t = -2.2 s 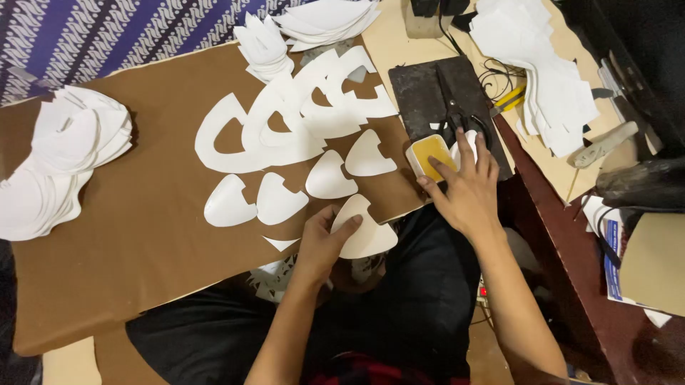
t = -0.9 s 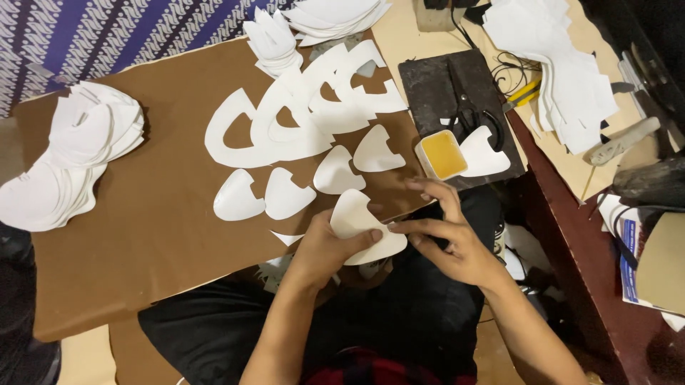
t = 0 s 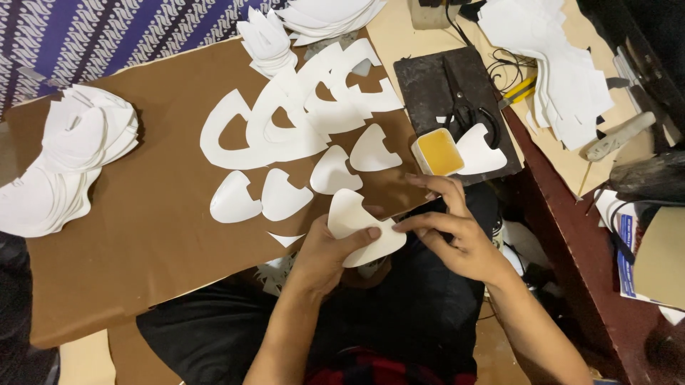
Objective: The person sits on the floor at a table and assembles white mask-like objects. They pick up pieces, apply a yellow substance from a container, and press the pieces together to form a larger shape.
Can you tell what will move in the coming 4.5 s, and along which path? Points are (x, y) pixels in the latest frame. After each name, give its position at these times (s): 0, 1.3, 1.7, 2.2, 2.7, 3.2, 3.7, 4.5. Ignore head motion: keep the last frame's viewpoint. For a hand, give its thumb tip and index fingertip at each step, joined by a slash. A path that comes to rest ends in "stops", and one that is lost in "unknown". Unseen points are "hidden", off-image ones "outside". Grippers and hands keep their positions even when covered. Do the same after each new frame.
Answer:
white notched toe-cap piece: (362, 230) (371, 262) (372, 246) (366, 229) (358, 233) (352, 218) (363, 224) (360, 248)
left hand: (391, 226)/(380, 214) (382, 243)/(384, 243) (379, 225)/(381, 229) (369, 219)/(367, 222) (362, 226)/(364, 230) (359, 200)/(353, 214) (307, 244)/(331, 189) (371, 225)/(368, 223)
right hand: (420, 225)/(398, 226) (396, 243)/(387, 218) (403, 243)/(391, 224) (396, 240)/(398, 216) (407, 234)/(387, 225) (400, 231)/(389, 211) (401, 222)/(419, 176) (393, 227)/(381, 220)

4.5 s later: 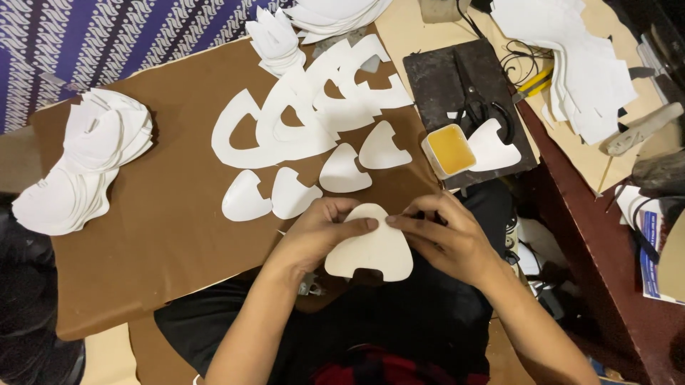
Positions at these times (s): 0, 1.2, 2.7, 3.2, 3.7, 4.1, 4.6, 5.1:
white notched toe-cap piece: (369, 248) (377, 269) (374, 253) (363, 226) (393, 212) (412, 200) (392, 206) (396, 200)
left hand: (380, 225)/(378, 222) (396, 255)/(395, 246) (386, 229)/(384, 228) (351, 202)/(353, 201) (387, 215)/(374, 198) (385, 212)/(373, 197) (394, 208)/(382, 198) (391, 205)/(377, 187)
right hand: (402, 226)/(390, 220) (404, 227)/(406, 234) (420, 223)/(402, 233) (391, 243)/(426, 184) (401, 214)/(433, 170) (420, 210)/(456, 182) (420, 211)/(463, 174) (485, 164)/(536, 139)

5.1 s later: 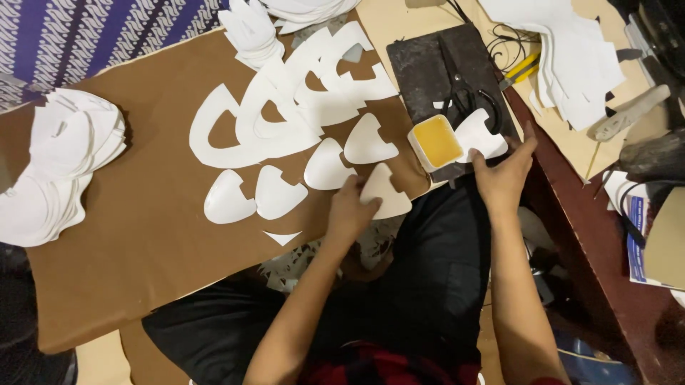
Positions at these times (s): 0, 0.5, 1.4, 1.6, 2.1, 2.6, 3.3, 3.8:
white notched toe-cap piece: (384, 195) (399, 195) (392, 180) stops
white notched toe-cap piece: (478, 138) (481, 137) (480, 139) (479, 141) (478, 138) (455, 145) (311, 197) (224, 211)
left hand: (379, 201)/(364, 182) (384, 195)/(389, 184) (391, 196)/(364, 178) (388, 201)/(367, 170) (378, 193)/(368, 168) (325, 183)/(322, 172) (324, 214)/(326, 197) (259, 218)/(256, 197)
right hand: (473, 155)/(524, 127) (470, 153)/(524, 122) (469, 154)/(523, 123) (469, 153)/(522, 123) (480, 142)/(530, 122) (467, 150)/(536, 119) (358, 209)/(394, 163) (421, 169)/(433, 140)

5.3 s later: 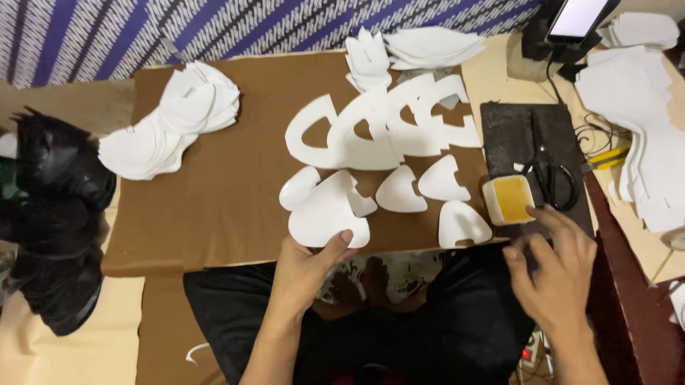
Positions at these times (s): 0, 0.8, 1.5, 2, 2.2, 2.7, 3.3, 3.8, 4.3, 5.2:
white notched toe-cap piece: (326, 214) (352, 236) (350, 223) (360, 239) (374, 272) (372, 304) (376, 281) (374, 268) (362, 249) (376, 306)
left hand: (349, 232)/(340, 204) (377, 261)/(372, 239) (375, 245)/(367, 218) (373, 255)/(381, 221) (327, 255)/(316, 199) (396, 280)/(380, 291) (382, 249)/(377, 268) (368, 236)/(381, 232) (340, 224)/(345, 215) (392, 280)/(391, 281)
right hand: (513, 246)/(520, 250) (425, 265)/(401, 252) (425, 266)/(398, 255) (397, 249)/(430, 203) (410, 267)/(428, 210) (417, 275)/(398, 258) (419, 274)/(399, 252) (423, 272)/(400, 256) (430, 281)/(409, 264) (415, 269)/(390, 263)

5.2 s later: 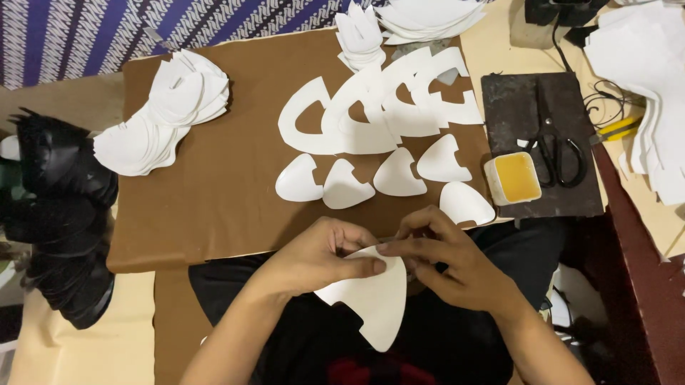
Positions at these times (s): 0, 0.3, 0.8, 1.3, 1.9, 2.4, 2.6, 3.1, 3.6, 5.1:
white notched toe-cap piece: (370, 294) (366, 292) (368, 271) (360, 254) (377, 304) (372, 296) (375, 288) (375, 275) (376, 279) (399, 220)
left hand: (386, 268)/(385, 269) (381, 264)/(375, 265) (369, 238)/(364, 245) (355, 224)/(346, 226) (368, 298)/(385, 268) (392, 270)/(393, 266) (387, 259)/(392, 255) (380, 248)/(383, 249) (381, 248)/(380, 255) (384, 217)/(369, 194)
right hand: (410, 256)/(382, 251) (413, 253)/(389, 250) (408, 259)/(394, 247) (410, 274)/(403, 267) (422, 263)/(411, 268) (404, 268)/(397, 250) (403, 264)/(395, 247) (417, 253)/(401, 256) (426, 262)/(394, 247) (523, 207)/(532, 188)

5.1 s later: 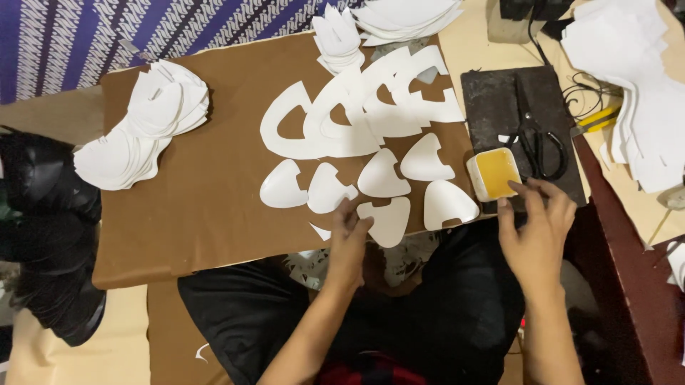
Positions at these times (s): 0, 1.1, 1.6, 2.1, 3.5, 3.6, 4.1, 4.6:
left hand: (368, 219)/(353, 196) (460, 215)/(451, 185) (500, 203)/(472, 151) (497, 204)/(474, 149) (500, 203)/(483, 150) stops
right hand: (504, 203)/(513, 183) (531, 187)/(526, 165) (528, 202)/(513, 160) (521, 201)/(512, 180) (519, 217)/(519, 188) (518, 214)/(516, 190) (519, 209)/(548, 183) (519, 216)/(533, 192)

